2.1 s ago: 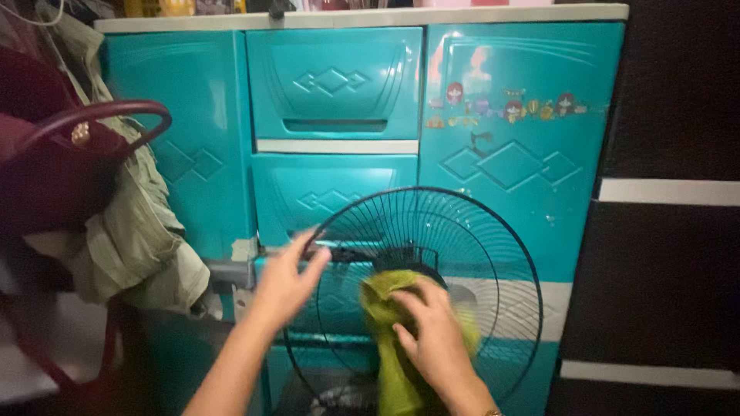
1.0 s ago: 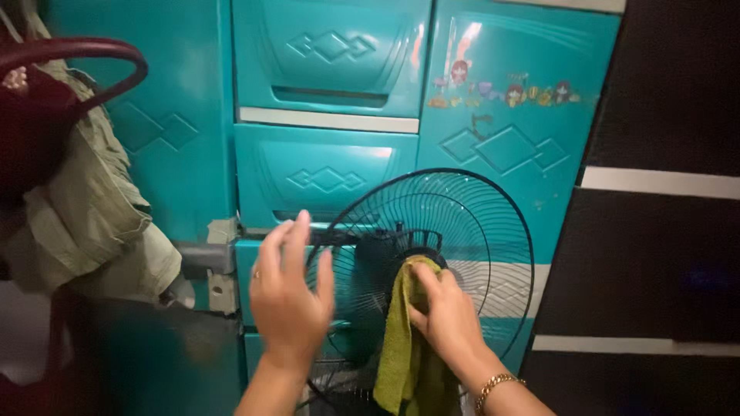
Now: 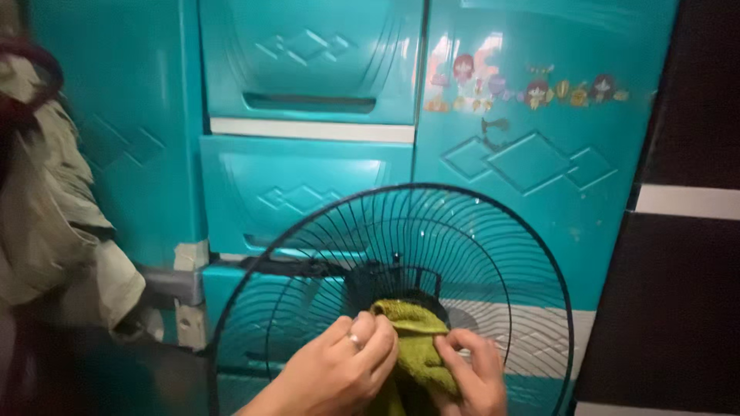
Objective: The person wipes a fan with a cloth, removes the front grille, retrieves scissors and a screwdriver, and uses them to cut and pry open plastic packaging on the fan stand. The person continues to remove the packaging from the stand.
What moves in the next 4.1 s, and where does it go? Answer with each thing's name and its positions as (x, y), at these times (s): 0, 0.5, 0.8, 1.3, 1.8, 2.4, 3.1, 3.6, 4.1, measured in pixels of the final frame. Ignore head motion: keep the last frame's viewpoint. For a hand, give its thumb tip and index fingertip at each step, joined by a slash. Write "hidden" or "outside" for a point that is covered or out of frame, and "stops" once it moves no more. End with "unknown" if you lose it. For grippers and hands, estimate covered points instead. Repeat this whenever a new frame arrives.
green cloth: (413, 352) (408, 350) (404, 351) (405, 349) (408, 366) outside hidden hidden hidden
left hand: (376, 363)/(383, 328) (379, 362)/(387, 326) (374, 349)/(381, 324) (379, 351)/(384, 321) (383, 383)/(375, 369) outside (286, 239)/(295, 238) (289, 248)/(285, 255) (294, 237)/(290, 238)
right hand: (426, 381)/(438, 335) (407, 378)/(434, 335) (412, 375)/(432, 332) (427, 364)/(428, 322) (449, 376)/(435, 335) (388, 399)/(421, 321) (398, 369)/(398, 322) (368, 347)/(435, 343) (402, 358)/(433, 328)

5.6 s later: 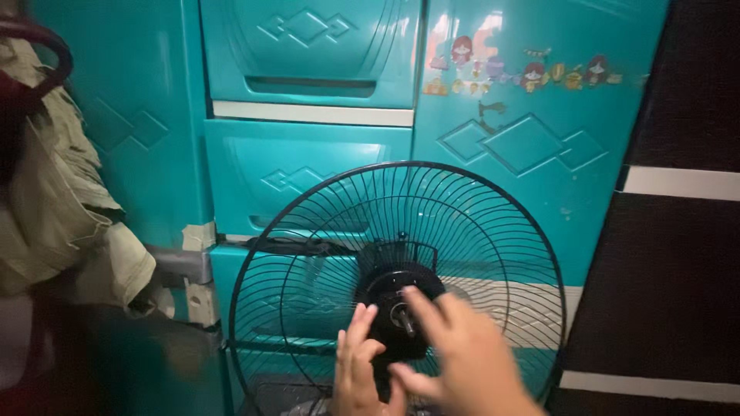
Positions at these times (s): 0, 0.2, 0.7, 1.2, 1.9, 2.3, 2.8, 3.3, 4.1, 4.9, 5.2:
black wire fan grille: (399, 310) (399, 310) (399, 310) (397, 300) (391, 295) (391, 288) (390, 288) (396, 287) (401, 292) stops
black plastic lock nut: (401, 317) (395, 316) (400, 277) (410, 284) (390, 300) (380, 306) (391, 292) (389, 300) (399, 300) (396, 295) (415, 304)
left hand: (392, 362)/(377, 344) (356, 355)/(351, 322) (290, 339)/(233, 285) (284, 358)/(317, 343) (286, 364)/(316, 344) (285, 358)/(315, 345) (279, 361)/(310, 344) (283, 355)/(314, 337) (285, 362)/(317, 343) stops
right hand: (401, 370)/(410, 286) (378, 346)/(388, 288) (378, 343)/(379, 330) (392, 330)/(410, 282) (352, 327)/(366, 303) (332, 331)/(352, 310) (356, 319)/(393, 265) (337, 335)/(359, 288) (375, 338)/(402, 277) (389, 322)/(374, 299) (403, 318)/(420, 265)

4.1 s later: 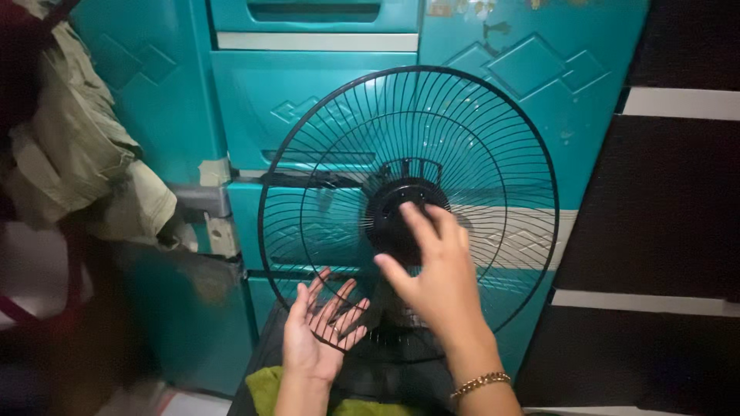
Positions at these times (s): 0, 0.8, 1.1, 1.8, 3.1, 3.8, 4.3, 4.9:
black wire fan grille: (408, 215) (407, 214) (413, 215) (439, 244) (488, 190) (441, 214) (575, 254) (739, 378)
black plastic lock nut: (405, 229) (402, 224) (422, 228) (653, 303) (590, 366) outside stops
left hand: (299, 285)/(328, 272) (299, 285)/(328, 273) (301, 285)/(332, 272) (296, 303)/(331, 287) (361, 322)/(370, 274) (336, 326)/(342, 285) (412, 329)/(401, 287) outside/(516, 368)
right hand: (382, 261)/(408, 208) (395, 247)/(382, 226) (409, 241)/(426, 192) (577, 290)/(589, 238) (640, 350)/(586, 323) (555, 319)/(538, 308) (607, 338)/(597, 308) outside

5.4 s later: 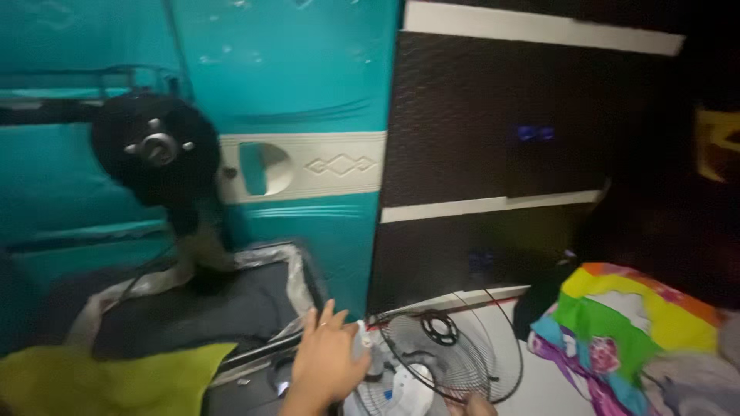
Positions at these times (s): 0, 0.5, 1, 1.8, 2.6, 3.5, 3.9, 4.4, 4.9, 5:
green cloth: (116, 384) (116, 384) (116, 384) (116, 384) (116, 384) (85, 381) (93, 368) (69, 398) (44, 412) outside
black wire fan grille: (449, 344) (419, 350) (405, 347) stops
black fan motor on plastic-wrapped stand: (176, 196) (176, 196) (176, 196) (176, 196) (176, 196) (176, 196) (195, 205) (219, 204) stops
left hand: (366, 352)/(351, 328) (365, 355)/(352, 333) (359, 352)/(354, 322) (331, 304)/(326, 260) (44, 303)/outside (98, 341)/(109, 300) (83, 319)/(74, 296) (79, 355)/(76, 315) (51, 366)/(59, 321) (55, 366)/(59, 325)
right hand: (462, 374)/(451, 376) (448, 362)/(440, 374) (437, 353)/(458, 370) (352, 239)/(373, 217) (164, 377)/(173, 337) (280, 321)/(287, 306) (310, 276)/(312, 264) (337, 283)/(342, 283) (239, 305)/(249, 295) (206, 337)/(211, 329)

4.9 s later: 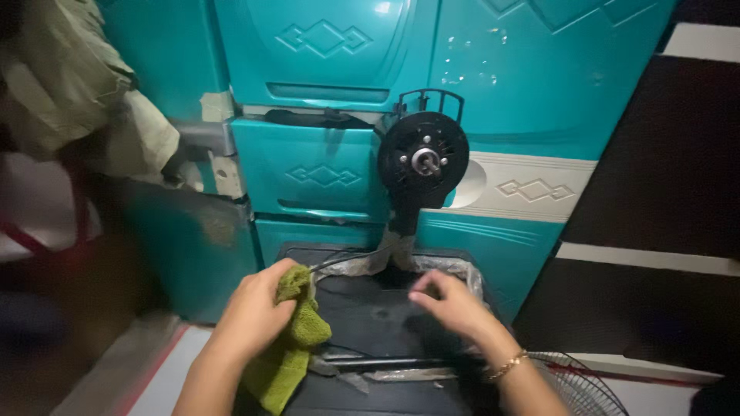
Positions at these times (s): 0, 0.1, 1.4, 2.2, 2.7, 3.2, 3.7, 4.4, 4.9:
green cloth: (291, 337) (289, 344) (265, 364) stops
black fan motor on plastic-wrapped stand: (410, 206) (410, 206) (422, 211) (410, 241) stops
left hand: (290, 303)/(297, 270) (290, 304)/(294, 273) (358, 299)/(355, 281) outside outside outside outside outside outside
right hand: (407, 297)/(414, 291) (384, 317)/(384, 311) (421, 246)/(427, 232) outside outside outside outside outside outside

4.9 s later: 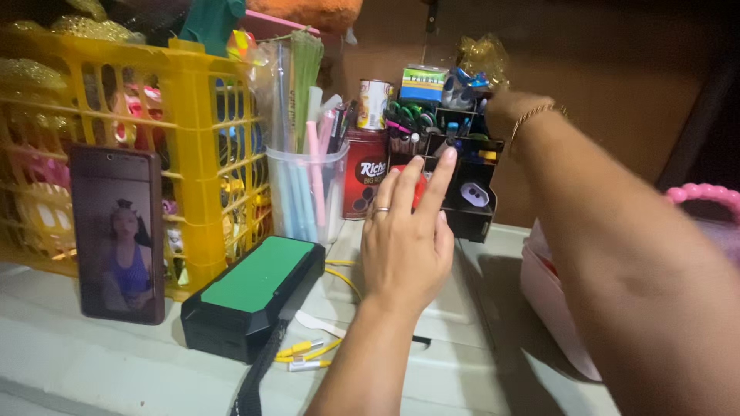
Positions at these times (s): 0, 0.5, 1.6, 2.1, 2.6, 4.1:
blue-handled scissors: (472, 83) (457, 84) outside outside outside outside
left hand: (439, 217)/(449, 151) (402, 200)/(393, 121) outside/(473, 383) outside outside outside
right hand: (495, 129)/(499, 123) (517, 66)/(501, 69) outside/(497, 398) outside outside outside

